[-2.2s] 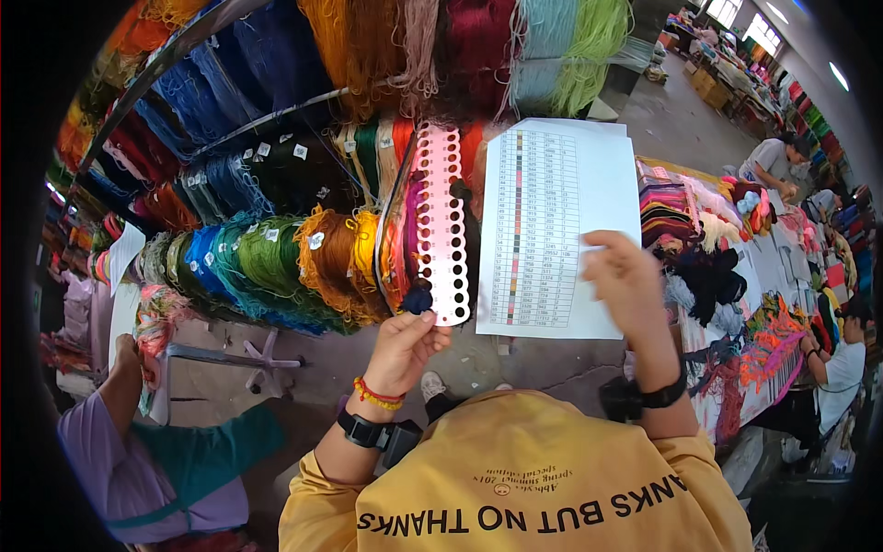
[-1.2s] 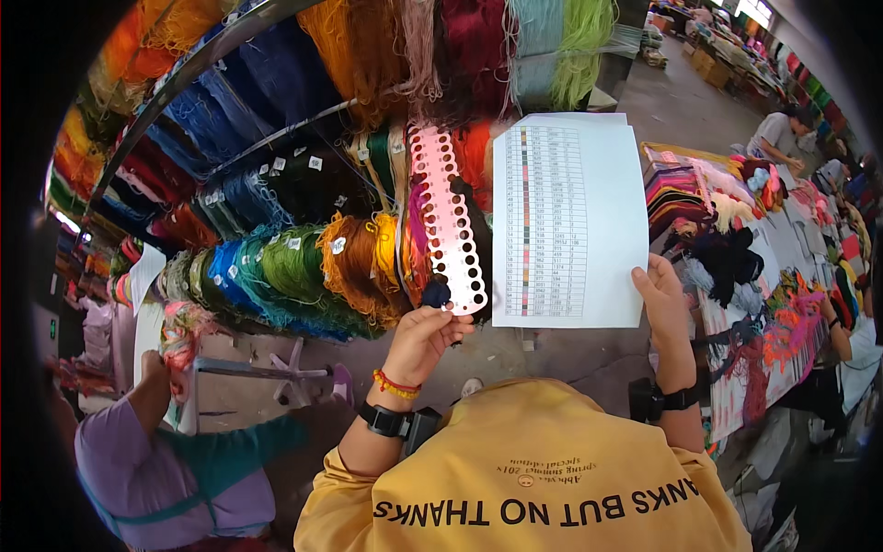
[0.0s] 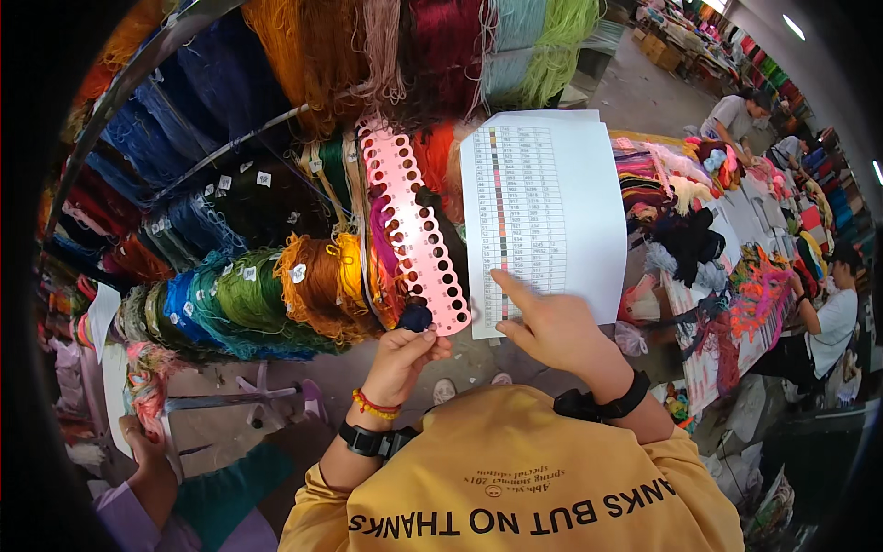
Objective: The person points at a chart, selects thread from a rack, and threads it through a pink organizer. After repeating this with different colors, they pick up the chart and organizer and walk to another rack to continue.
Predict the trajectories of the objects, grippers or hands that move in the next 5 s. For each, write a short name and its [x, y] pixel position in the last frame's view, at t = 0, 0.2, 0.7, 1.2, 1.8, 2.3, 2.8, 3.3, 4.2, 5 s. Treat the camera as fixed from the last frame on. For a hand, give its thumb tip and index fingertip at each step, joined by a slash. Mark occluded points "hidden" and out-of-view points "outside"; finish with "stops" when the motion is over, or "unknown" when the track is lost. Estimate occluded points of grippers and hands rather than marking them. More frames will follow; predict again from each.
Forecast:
pink perforated thread organizer: [413, 225] [412, 225] [409, 225] [411, 250] [236, 307] [266, 258] [274, 254] [279, 251] hidden [282, 249]
printed paper color chart: [545, 221] [545, 221] [541, 221] [545, 222] [549, 220] [530, 194] stops
left hand: [427, 335]/[438, 338] [427, 335]/[438, 336] [426, 332]/[436, 336] [406, 361]/[415, 370] [287, 420]/[300, 423] [308, 346]/[315, 358] [308, 351]/[314, 363] [310, 355]/[316, 365] unknown
right hand: [509, 328]/[503, 274] [520, 326]/[518, 272] [617, 265]/[626, 248] [607, 245]/[625, 219] [591, 232]/[613, 205] [343, 253]/[340, 234] [344, 177]/[350, 162] [332, 160]/[350, 161] [332, 177]/[343, 172] [344, 164]/[354, 164]

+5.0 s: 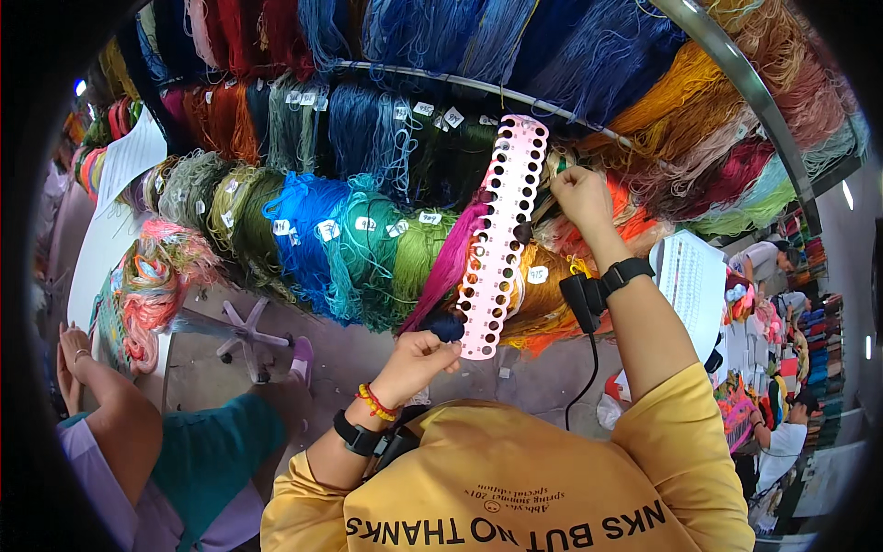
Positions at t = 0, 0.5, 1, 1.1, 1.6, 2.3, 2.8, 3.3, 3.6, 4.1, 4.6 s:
pink perforated thread organizer: [501, 235] [499, 235] [499, 234] [499, 234] [499, 234] [501, 211] stops
left hand: [457, 349]/[455, 363] [455, 349]/[456, 362] [456, 348]/[456, 361] [456, 349]/[456, 361] [459, 347]/[453, 363] [464, 296]/[470, 313] [433, 308]/[425, 324] [551, 170]/[553, 184] [548, 176]/[548, 183] [536, 178]/[527, 178] [539, 179]/[546, 178]

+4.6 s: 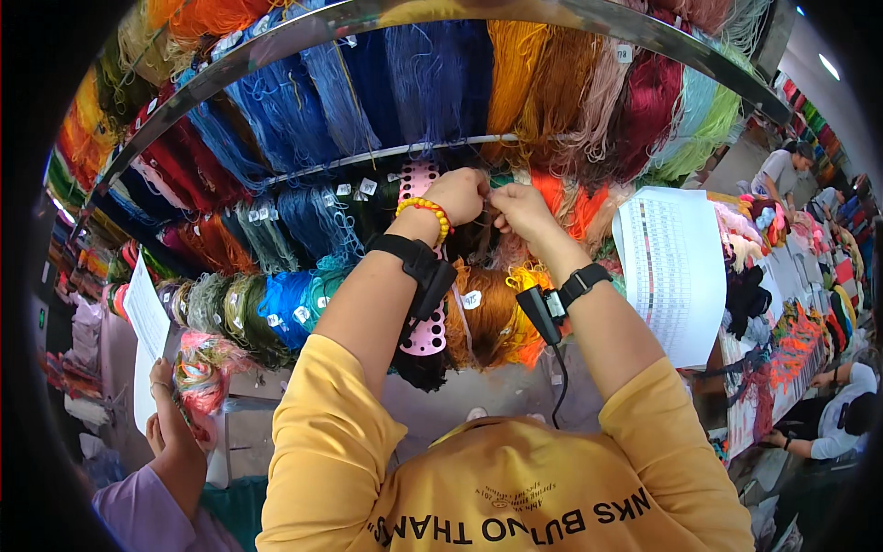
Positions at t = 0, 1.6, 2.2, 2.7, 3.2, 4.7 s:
length of beige thread: [488, 200] [581, 305] hidden hidden [777, 441] [734, 394]
left hand: [476, 200]/[485, 196] [493, 205]/[480, 159] [487, 206]/[476, 157] [515, 295]/[527, 274] [524, 278]/[527, 271] [528, 264]/[545, 245]
right hand: [490, 194]/[490, 205] [664, 401]/[657, 404] unknown

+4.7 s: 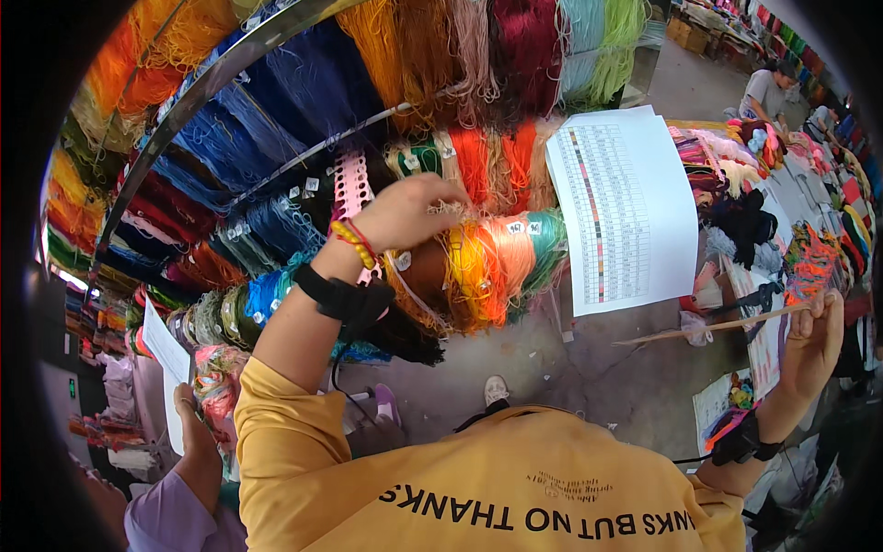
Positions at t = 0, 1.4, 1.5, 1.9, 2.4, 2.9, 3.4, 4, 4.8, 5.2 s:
pink perforated thread organizer: [355, 210] [355, 210] [355, 210] [355, 210] [355, 210] [355, 210] [342, 244] [346, 239] [344, 244] [343, 247]
length of beige thread: [724, 324] [683, 335] [682, 335] [676, 337] [668, 334] [562, 336] [369, 314] [391, 310] [396, 309] [388, 313]
left hand: [451, 220]/[465, 199] [475, 257]/[461, 253] [475, 257]/[461, 252] [449, 182]/[450, 185] [370, 161]/[368, 154] [341, 248]/[346, 241] [364, 320]/[372, 320] [392, 313]/[397, 308] [389, 321]/[394, 314] [369, 331]/[375, 323]
right hand: [832, 308]/[826, 301] [788, 306]/[778, 302] [787, 306]/[778, 301] [782, 304]/[773, 303] [746, 296]/[737, 296] [584, 315]/[580, 312] [380, 310]/[383, 304] [403, 314]/[402, 306] [404, 316]/[409, 299] [408, 316]/[414, 302]

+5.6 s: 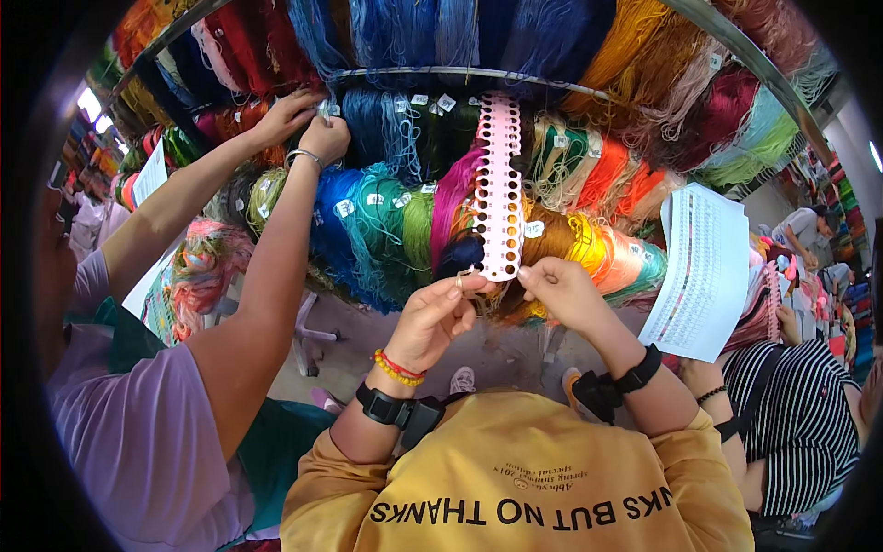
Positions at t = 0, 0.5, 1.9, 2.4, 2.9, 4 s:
pink perforated thread organizer: [501, 186] [520, 207] [459, 365] [414, 399] [464, 418] [398, 408]
printed paper color chart: [702, 270] [702, 270] [718, 323] [540, 421] [568, 447] [552, 353]
length of beige thread: [466, 275] [426, 331] [476, 467] hidden hidden hidden
left hand: [456, 288]/[484, 280] [337, 350]/[342, 375] [466, 407]/[476, 390] [436, 425]/[447, 424] [477, 468]/[487, 436] [381, 377]/[391, 374]
right hand: [514, 280]/[522, 293] [538, 294]/[537, 307] [763, 325]/[760, 312] [574, 460]/[581, 416] [575, 433]/[574, 425] [625, 409]/[623, 395]

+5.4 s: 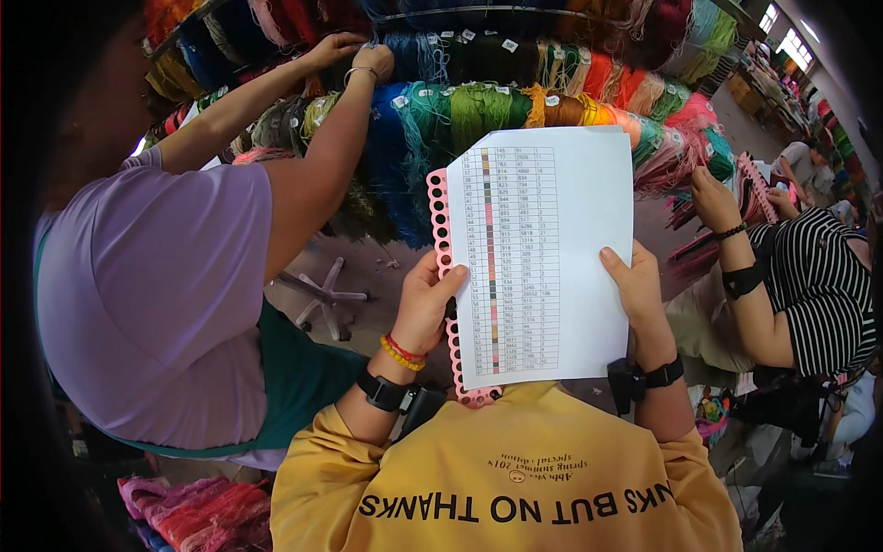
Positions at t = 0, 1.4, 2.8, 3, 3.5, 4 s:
pink perforated thread organizer: [444, 283] [411, 303] [387, 178] [394, 149] [450, 108] [457, 114]
printed paper color chart: [542, 255] [534, 218] [504, 98] [504, 105] [512, 89] [525, 100]
left hand: [463, 270]/[467, 254] [390, 277]/[397, 266] [355, 165]/[359, 147] [363, 132]/[368, 116] [435, 88]/[442, 88] [445, 94]/[445, 100]
right hand: [603, 250]/[597, 241] [589, 218]/[585, 212] [550, 92]/[545, 89] [547, 94]/[541, 91] [548, 84]/[555, 86] [716, 111]/[717, 114]

